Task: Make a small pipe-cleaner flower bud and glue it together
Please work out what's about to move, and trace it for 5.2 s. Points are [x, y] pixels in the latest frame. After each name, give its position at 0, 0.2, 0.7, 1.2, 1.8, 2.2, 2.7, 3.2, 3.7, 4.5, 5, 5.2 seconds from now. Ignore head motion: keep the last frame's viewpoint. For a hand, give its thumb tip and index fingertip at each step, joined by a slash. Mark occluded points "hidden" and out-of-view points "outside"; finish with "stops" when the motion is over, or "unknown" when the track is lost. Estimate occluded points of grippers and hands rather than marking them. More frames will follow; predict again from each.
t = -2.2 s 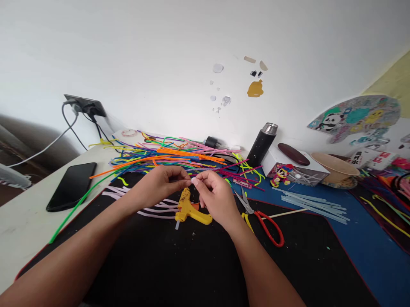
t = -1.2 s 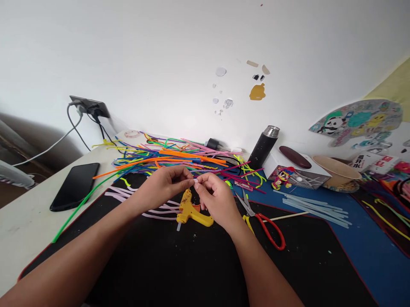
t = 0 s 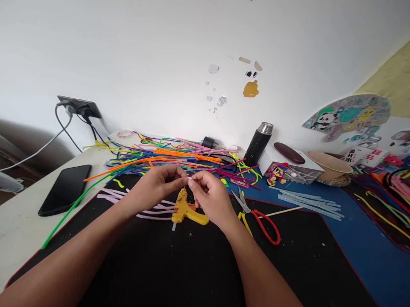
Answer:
pale pink pipe cleaner with coiled end: [190, 178] [190, 178] [190, 180] [190, 180] [189, 180] [190, 179] [189, 181] [186, 186] [186, 184] [187, 187] [190, 179] [191, 178]
left hand: [192, 178]/[185, 185] [191, 178]/[185, 185] [191, 182]/[186, 186] [190, 181]/[185, 187] [187, 180]/[182, 185] [186, 180]/[183, 185] [184, 179]/[182, 185] [180, 182]/[181, 187] [184, 180]/[182, 185] [185, 185]/[183, 189] [191, 178]/[186, 183] [194, 179]/[189, 184]

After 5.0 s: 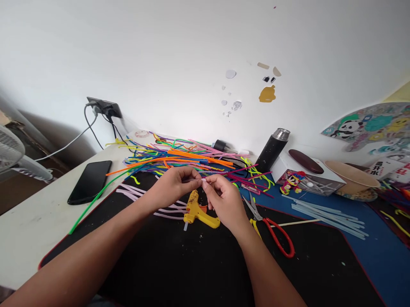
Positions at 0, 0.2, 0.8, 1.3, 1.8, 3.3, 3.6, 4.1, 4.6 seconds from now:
right hand: [203, 181]/[202, 186] [205, 179]/[207, 186] [205, 186]/[206, 192] [203, 186]/[204, 192] [203, 186]/[205, 192] [205, 179]/[208, 187] [204, 182]/[206, 190] [203, 188]/[203, 193] [208, 178]/[210, 183]

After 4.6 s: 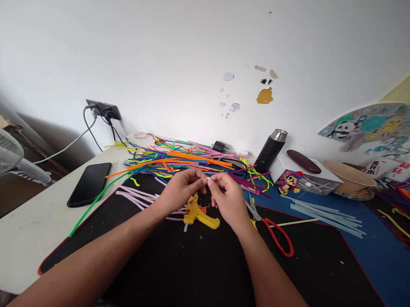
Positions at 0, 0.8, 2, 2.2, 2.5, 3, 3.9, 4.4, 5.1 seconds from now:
pale pink pipe cleaner with coiled end: [208, 179] [206, 183] [208, 181] [206, 181] [205, 183] [203, 187] [206, 182] [203, 185] [201, 187]
left hand: [212, 179]/[207, 184] [200, 178]/[204, 183] [210, 186]/[204, 191] [207, 185]/[203, 190] [202, 182]/[201, 186] [199, 184]/[201, 188] [209, 187]/[202, 194] [200, 184]/[200, 188] [198, 189]/[196, 195]
right hand: [208, 179]/[209, 184] [206, 184]/[207, 189] [207, 179]/[208, 187] [206, 179]/[208, 188] [205, 182]/[207, 190] [204, 189]/[203, 193] [206, 180]/[207, 188] [205, 184]/[205, 190] [204, 186]/[204, 191]

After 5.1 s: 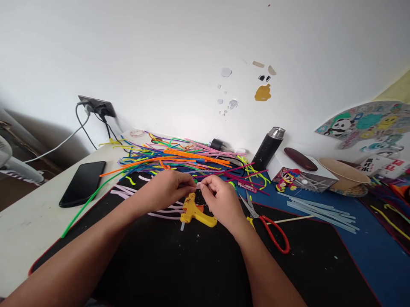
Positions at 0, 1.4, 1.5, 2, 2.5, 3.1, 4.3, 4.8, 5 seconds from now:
pale pink pipe cleaner with coiled end: [199, 185] [199, 186] [199, 187] [200, 185] [200, 183] [202, 182] [201, 180] [205, 179] [205, 179]
left hand: [195, 188]/[193, 194] [197, 185]/[196, 190] [197, 186]/[196, 189] [201, 187]/[196, 192] [203, 185]/[196, 191] [201, 186]/[196, 189] [203, 180]/[199, 186] [206, 183]/[200, 188] [203, 183]/[198, 189]

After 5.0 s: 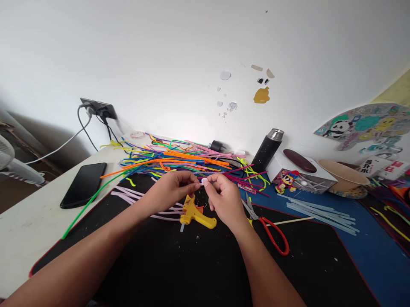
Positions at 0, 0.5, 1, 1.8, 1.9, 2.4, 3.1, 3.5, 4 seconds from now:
pale pink pipe cleaner with coiled end: [204, 181] [198, 187] [200, 184] [204, 183] [203, 184] [198, 189] [201, 181] [203, 182] [200, 188]
left hand: [202, 185]/[197, 191] [192, 182]/[195, 187] [198, 186]/[196, 190] [202, 187]/[199, 188] [200, 186]/[198, 189] [195, 186]/[195, 191] [199, 183]/[197, 188] [198, 184]/[198, 187] [196, 186]/[197, 189]
right hand: [203, 180]/[205, 188] [199, 188]/[201, 193] [201, 186]/[200, 189] [203, 180]/[204, 187] [202, 181]/[203, 189] [199, 191]/[201, 196] [200, 183]/[200, 187] [202, 180]/[203, 188] [198, 191]/[198, 195]

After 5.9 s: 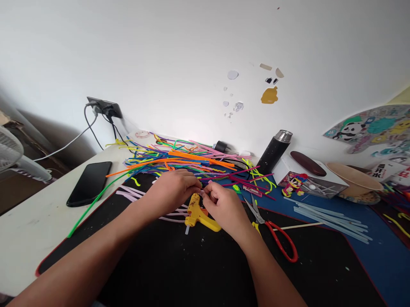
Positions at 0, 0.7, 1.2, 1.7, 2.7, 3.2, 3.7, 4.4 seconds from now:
pale pink pipe cleaner with coiled end: [202, 191] [209, 183] [206, 188] [203, 191] [207, 186] stops
left hand: [198, 188]/[199, 191] [213, 189]/[206, 190] [203, 186]/[198, 191] [200, 188]/[202, 191] [210, 188]/[202, 191] [210, 186]/[202, 189] [209, 186]/[201, 190] [199, 170]/[194, 175]
right hand: [204, 194]/[205, 199] [208, 183]/[208, 189] [207, 187]/[208, 194] [205, 195]/[204, 200] [205, 187]/[205, 195] [206, 184]/[207, 192] stops

